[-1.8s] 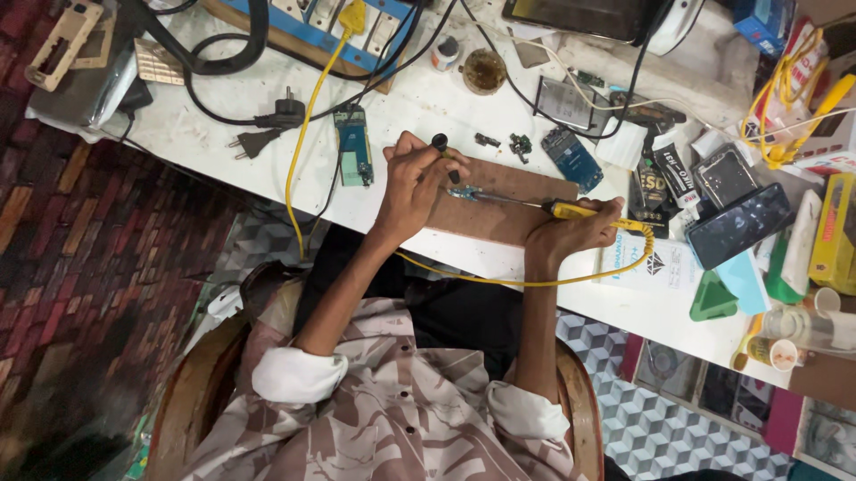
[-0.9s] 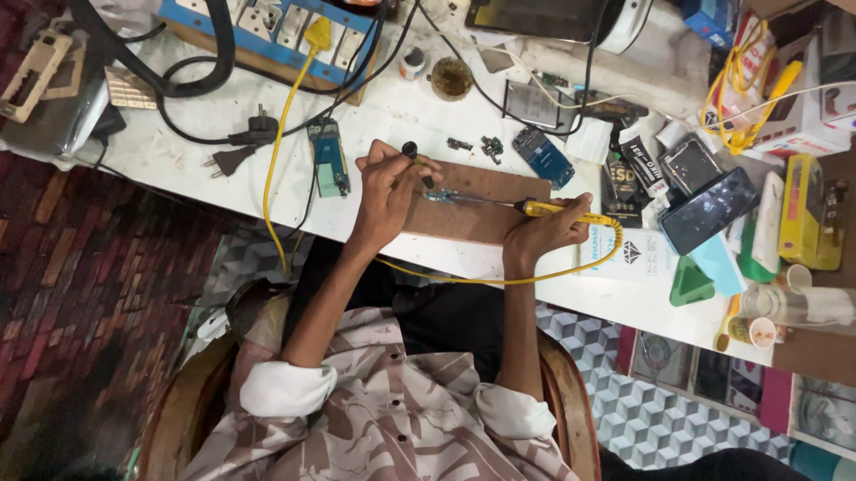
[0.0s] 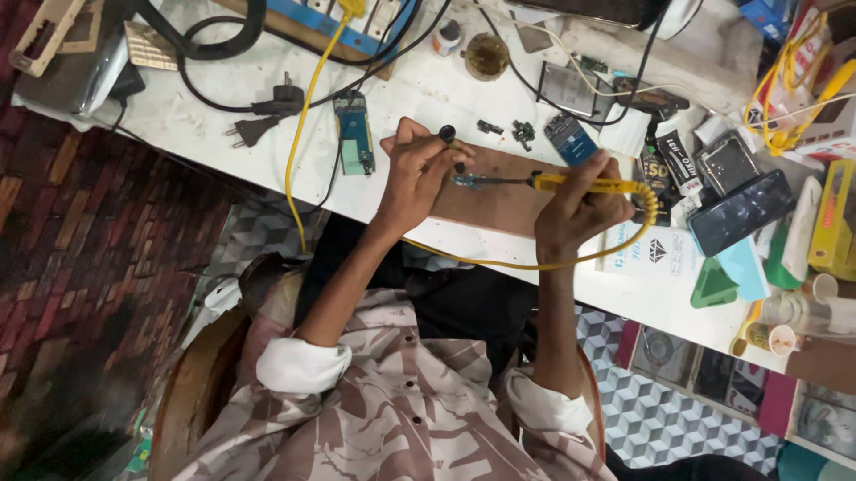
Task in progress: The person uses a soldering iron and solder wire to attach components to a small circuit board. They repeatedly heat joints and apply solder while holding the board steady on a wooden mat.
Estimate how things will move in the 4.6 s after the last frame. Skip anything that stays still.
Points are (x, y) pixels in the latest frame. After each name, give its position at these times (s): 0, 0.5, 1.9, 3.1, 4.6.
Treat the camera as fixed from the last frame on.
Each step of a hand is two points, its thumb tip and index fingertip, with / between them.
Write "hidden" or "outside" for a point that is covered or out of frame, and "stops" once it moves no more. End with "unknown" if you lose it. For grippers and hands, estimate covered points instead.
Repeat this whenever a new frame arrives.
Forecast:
yellow soldering iron: (547, 182) (534, 175) (598, 212) (607, 211) (606, 223)
black and green screwdriver: (453, 151) (453, 153) (456, 153) (464, 141) (416, 134)
left hand: (459, 154)/(467, 157) (459, 156)/(465, 157) (458, 156)/(467, 156) (464, 143)/(471, 147) (415, 136)/(417, 152)
right hand: (602, 152)/(568, 179) (571, 135)/(559, 175) (655, 235)/(621, 222) (660, 234)/(629, 230) (645, 254)/(629, 235)

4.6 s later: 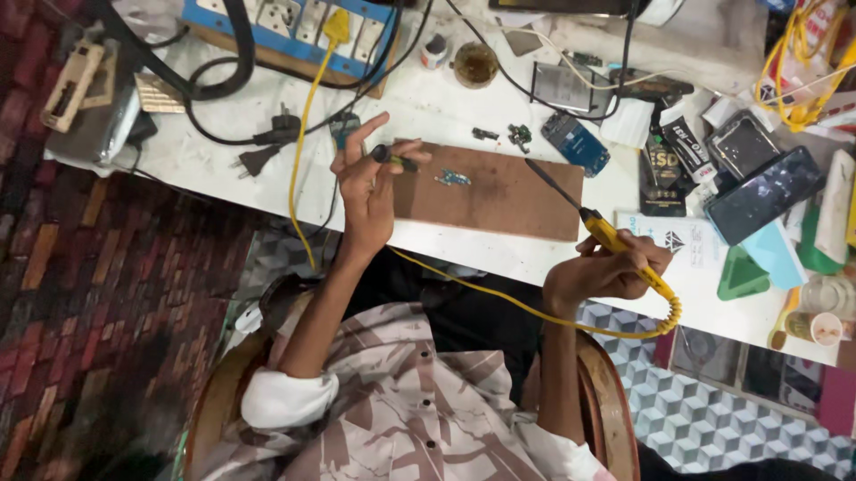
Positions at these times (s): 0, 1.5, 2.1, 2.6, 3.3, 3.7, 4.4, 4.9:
yellow soldering iron: (602, 231) (562, 191) (563, 180) stops
black and green screwdriver: (396, 159) (412, 144) (426, 147) stops
left hand: (393, 161)/(400, 175) (409, 137)/(431, 141) (421, 142)/(441, 144) (414, 146)/(440, 141) (416, 147)/(438, 145) stops
right hand: (643, 262)/(630, 241) (640, 203)/(598, 191) (640, 188)/(593, 181) (637, 186)/(588, 181) stops

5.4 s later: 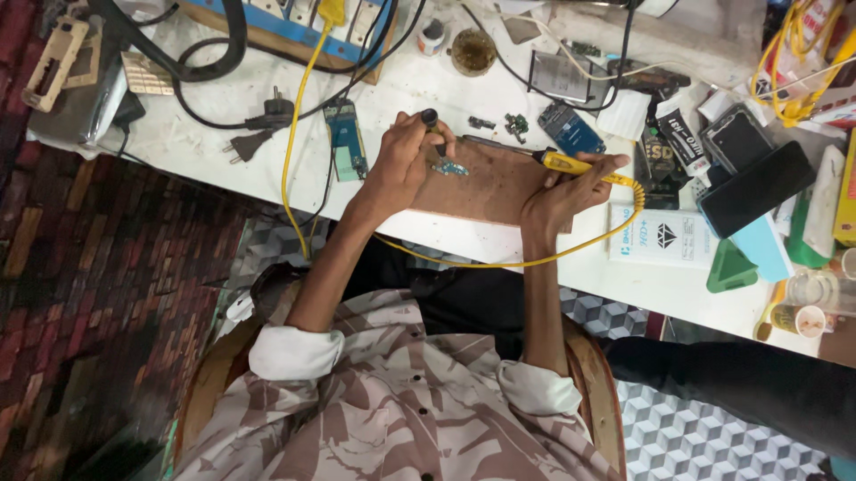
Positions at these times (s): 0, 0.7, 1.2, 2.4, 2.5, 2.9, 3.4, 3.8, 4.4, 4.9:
yellow soldering iron: (556, 162) (522, 78) (521, 82) (563, 181) (564, 180) (559, 181) (557, 183) (561, 180) stops
black and green screwdriver: (436, 135) (419, 135) (409, 132) (411, 132) (410, 131) (411, 132) (411, 136) (418, 131) (412, 134) (411, 133)
left hand: (424, 142)/(438, 138) (414, 136)/(429, 132) (400, 137)/(421, 130) (402, 132)/(419, 131) (401, 130)/(422, 131) (401, 133)/(420, 124) (404, 132)/(420, 136) (408, 135)/(423, 136) (403, 131)/(420, 126) (405, 129)/(421, 126)
right hand: (628, 162)/(581, 163) (533, 88)/(532, 76) (534, 97)/(532, 83) (624, 174)/(589, 179) (623, 179)/(588, 183) (622, 172)/(588, 181) (619, 171)/(584, 180) (617, 176)/(579, 184) (621, 169)/(584, 177) (621, 165)/(585, 174)

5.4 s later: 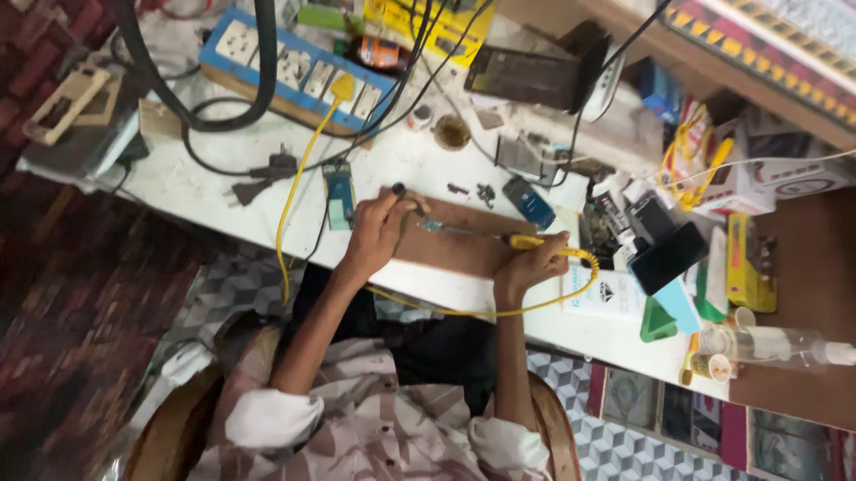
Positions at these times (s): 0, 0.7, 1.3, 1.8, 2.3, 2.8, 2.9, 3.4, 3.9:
yellow soldering iron: (522, 242) (491, 226) (485, 234) (504, 217) (509, 218) (498, 219) (498, 218) (495, 217) (495, 226)
right hand: (568, 238)/(533, 247) (505, 209)/(500, 212) (486, 219)/(492, 231) (483, 208)/(497, 214) (487, 215)/(493, 213) (492, 215)/(499, 215) (489, 212)/(497, 211) (492, 208)/(505, 216) (482, 218)/(488, 239)

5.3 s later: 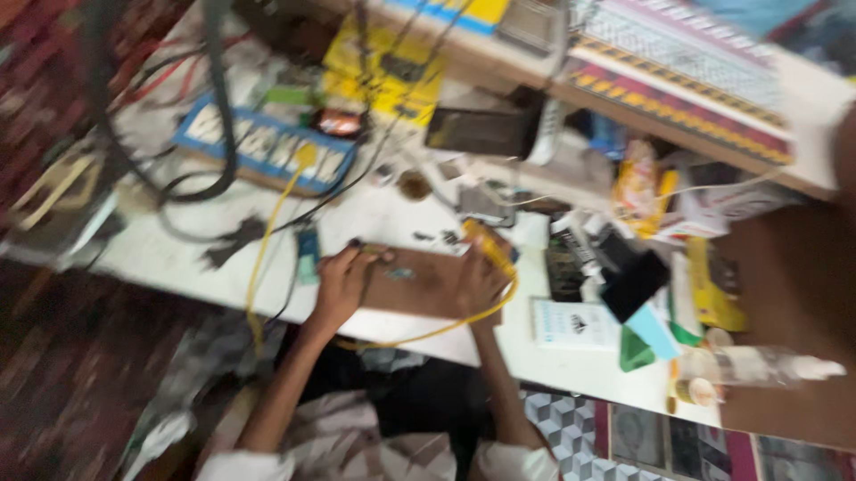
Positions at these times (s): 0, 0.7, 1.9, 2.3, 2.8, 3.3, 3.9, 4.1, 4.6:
yellow soldering iron: (476, 232) (461, 216) (448, 226) (445, 228) (494, 274) (504, 287) (503, 296) (517, 292) (510, 301)
black and green screwdriver: (372, 253) (376, 254) (375, 256) (376, 259) (376, 257) (378, 260) (378, 263) (374, 245) (391, 272)
small blue circuit board: (399, 273) (399, 273) (399, 273) (399, 273) (399, 273) (423, 298) (409, 299) (409, 299) (404, 294)
left hand: (365, 252)/(378, 254) (368, 254)/(384, 249) (370, 258)/(378, 256) (370, 254)/(385, 254) (372, 256)/(380, 256) (370, 253)/(380, 256) (375, 242)/(385, 247) (366, 240)/(379, 239) (382, 266)/(395, 263)
right hand: (480, 237)/(481, 227) (463, 226)/(463, 211) (457, 250)/(450, 231) (453, 243)/(446, 223) (502, 288)/(503, 273) (532, 298)/(514, 288) (535, 295)/(512, 288) (543, 299)/(515, 300) (544, 304)/(519, 301)

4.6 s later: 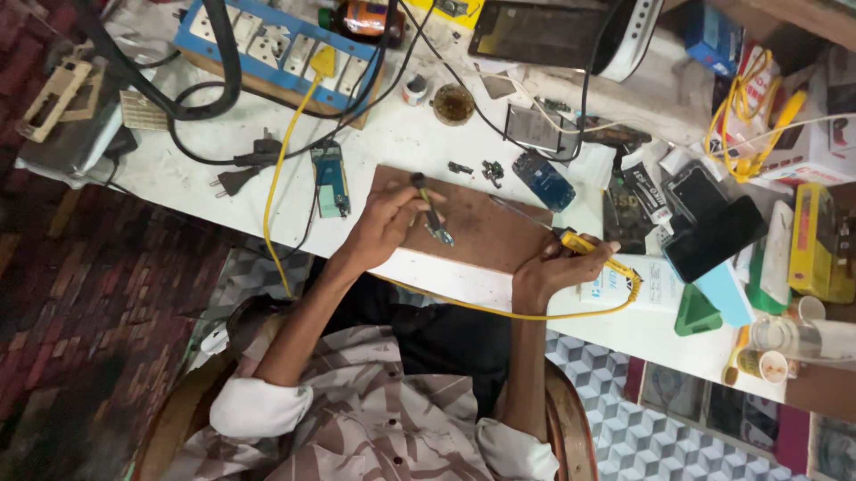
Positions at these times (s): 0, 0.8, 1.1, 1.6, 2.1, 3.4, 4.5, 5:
yellow soldering iron: (574, 242) (554, 243) (551, 245) (554, 247) (562, 246) (569, 235) (568, 241) (574, 250)
black and green screwdriver: (429, 204) (406, 186) (416, 195) (415, 195) (407, 187) (430, 155) (405, 237) (437, 164)
left hand: (417, 198)/(434, 194) (398, 186)/(413, 183) (401, 197)/(419, 197) (397, 205)/(411, 202) (393, 183)/(407, 176) (418, 161)/(437, 165) (409, 232)/(433, 247) (435, 163)/(449, 170)
right hand: (618, 249)/(585, 242) (605, 238)/(571, 239) (599, 240)/(571, 241) (591, 246)/(576, 242) (589, 238)/(582, 232) (598, 240)/(569, 231) (610, 244)/(579, 234) (618, 251)/(588, 244)

